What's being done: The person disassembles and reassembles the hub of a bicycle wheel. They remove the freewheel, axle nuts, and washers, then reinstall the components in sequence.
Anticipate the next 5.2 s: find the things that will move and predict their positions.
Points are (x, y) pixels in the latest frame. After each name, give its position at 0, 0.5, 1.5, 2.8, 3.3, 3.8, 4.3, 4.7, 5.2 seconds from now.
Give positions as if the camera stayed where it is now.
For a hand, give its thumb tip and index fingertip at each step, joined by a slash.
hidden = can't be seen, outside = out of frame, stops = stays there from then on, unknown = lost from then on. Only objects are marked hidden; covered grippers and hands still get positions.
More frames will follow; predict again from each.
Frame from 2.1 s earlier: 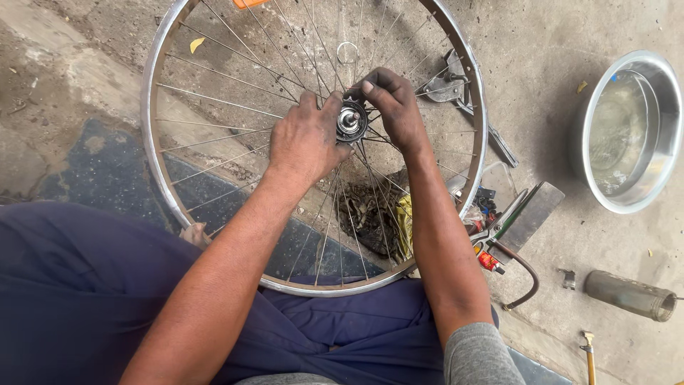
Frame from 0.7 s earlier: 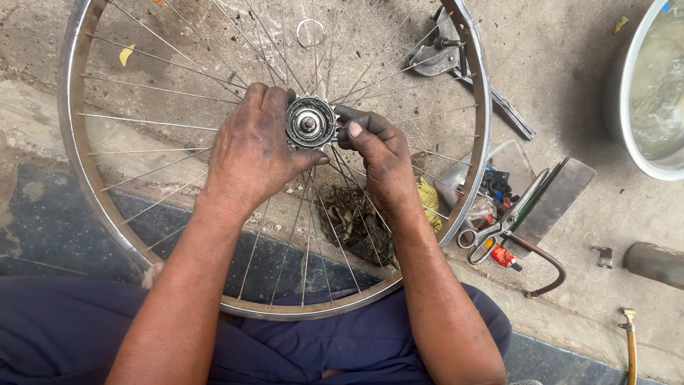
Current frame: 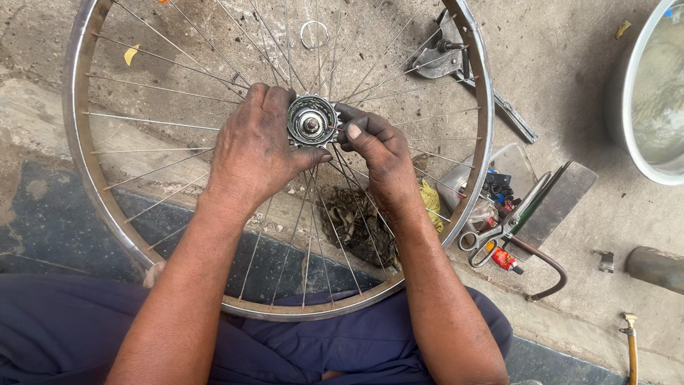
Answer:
right hand: (349, 130)/(339, 124) (345, 131)/(338, 126) (338, 160)/(341, 156) (336, 156)/(345, 149) (335, 155)/(342, 148) (338, 162)/(343, 155) (339, 155)/(343, 148) (340, 154)/(344, 148) (336, 148)/(344, 143)

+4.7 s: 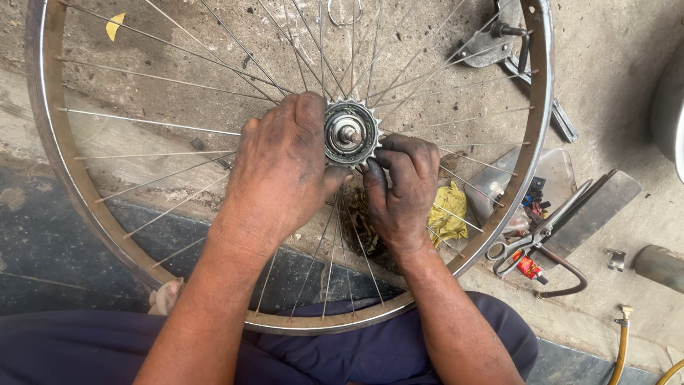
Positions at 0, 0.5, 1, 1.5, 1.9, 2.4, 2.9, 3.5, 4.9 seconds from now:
left hand: (342, 175)/(317, 110) (338, 169)/(314, 101) (342, 174)/(312, 102) (348, 176)/(312, 101) (342, 166)/(315, 102) (339, 166)/(318, 104) (339, 164)/(316, 104) (339, 163)/(313, 103) (340, 171)/(327, 77)
right hand: (368, 163)/(376, 158) (365, 157)/(376, 152) (362, 161)/(369, 165) (383, 184)/(389, 175) (373, 159)/(381, 154) (372, 156)/(383, 153) (373, 156)/(385, 156) (403, 155)/(407, 163) (395, 79)/(393, 50)

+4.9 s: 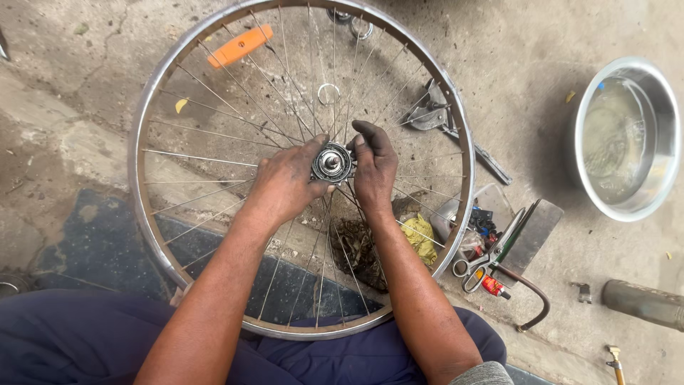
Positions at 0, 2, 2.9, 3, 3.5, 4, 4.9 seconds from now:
toothed metal freewheel: (332, 164) (350, 141) (358, 140) (363, 145) stops
left hand: (329, 193)/(318, 137) (281, 153)/(278, 152) (359, 154)/(354, 145) (356, 166)/(352, 154) outside (5, 254)/outside outside
right hand: (358, 135)/(356, 121) (361, 225)/(351, 207) (360, 202)/(362, 185) (375, 196)/(376, 179) (372, 207)/(371, 193) (378, 220)/(377, 208) (386, 206)/(387, 194)

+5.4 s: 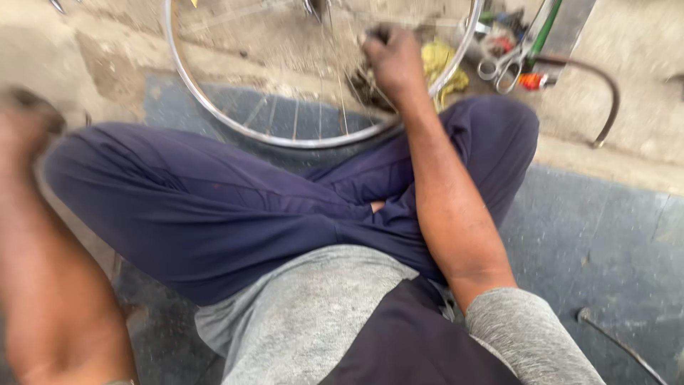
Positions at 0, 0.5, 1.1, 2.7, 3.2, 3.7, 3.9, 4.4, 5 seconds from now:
thin dark metal rings: (181, 105) (327, 35) (318, 33) hidden hidden outside outside outside outside
thin silver washer ring: hidden hidden (334, 38) outside hidden hidden hidden hidden hidden
right hand: (362, 34)/(366, 38) (336, 27)/(334, 16) (341, 26)/(341, 18) outside outside outside outside outside outside

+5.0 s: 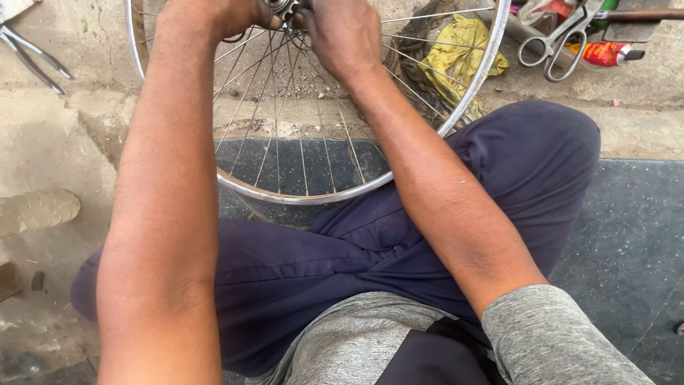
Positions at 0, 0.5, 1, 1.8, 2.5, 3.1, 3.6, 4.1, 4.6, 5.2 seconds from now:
toothed metal freewheel: (282, 4) (283, 7) (286, 14) (267, 7) (268, 7) (269, 7) (250, 11) (267, 20) (280, 18) (280, 19)
thin dark metal rings: (233, 33) (230, 32) hidden hidden hidden hidden (301, 18) (302, 29) stops
left hand: (276, 23)/(254, 15) (274, 25)/(250, 18) (278, 32)/(250, 23) (272, 42)/outside (269, 44)/outside (276, 45)/outside (270, 48)/outside (284, 53)/(254, 2) (296, 47)/(260, 10) (297, 48)/(262, 14)
right hand: (304, 13)/(308, 10) (307, 11)/(308, 4) (310, 13)/(311, 11) (299, 19)/(306, 22) (298, 21)/(301, 20) (301, 19)/(305, 17) outside (304, 9)/(302, 7) (304, 16)/(305, 15) (301, 15)/(304, 13)

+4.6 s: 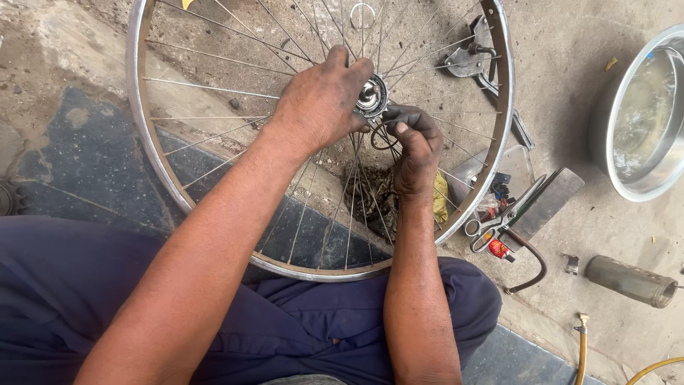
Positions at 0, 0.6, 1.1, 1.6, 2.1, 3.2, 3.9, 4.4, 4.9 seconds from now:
thin dark metal rings: (385, 135) (383, 133) (384, 131) (376, 136) (368, 140) (365, 141) (374, 138) stops
left hand: (361, 126)/(358, 69) (363, 128)/(357, 73) (363, 129)/(358, 71) (359, 129)/(361, 66) (355, 133)/(362, 70) (355, 127)/(364, 70) (359, 128)/(364, 72) (350, 114)/(361, 70) (357, 123)/(363, 72)
right hand: (400, 129)/(396, 124) (400, 127)/(395, 120) (402, 126)/(398, 117) (391, 126)/(390, 128) (375, 131)/(378, 128) (378, 131)/(383, 135) (389, 132)/(391, 132) (393, 135)/(395, 144) (389, 133)/(391, 138)

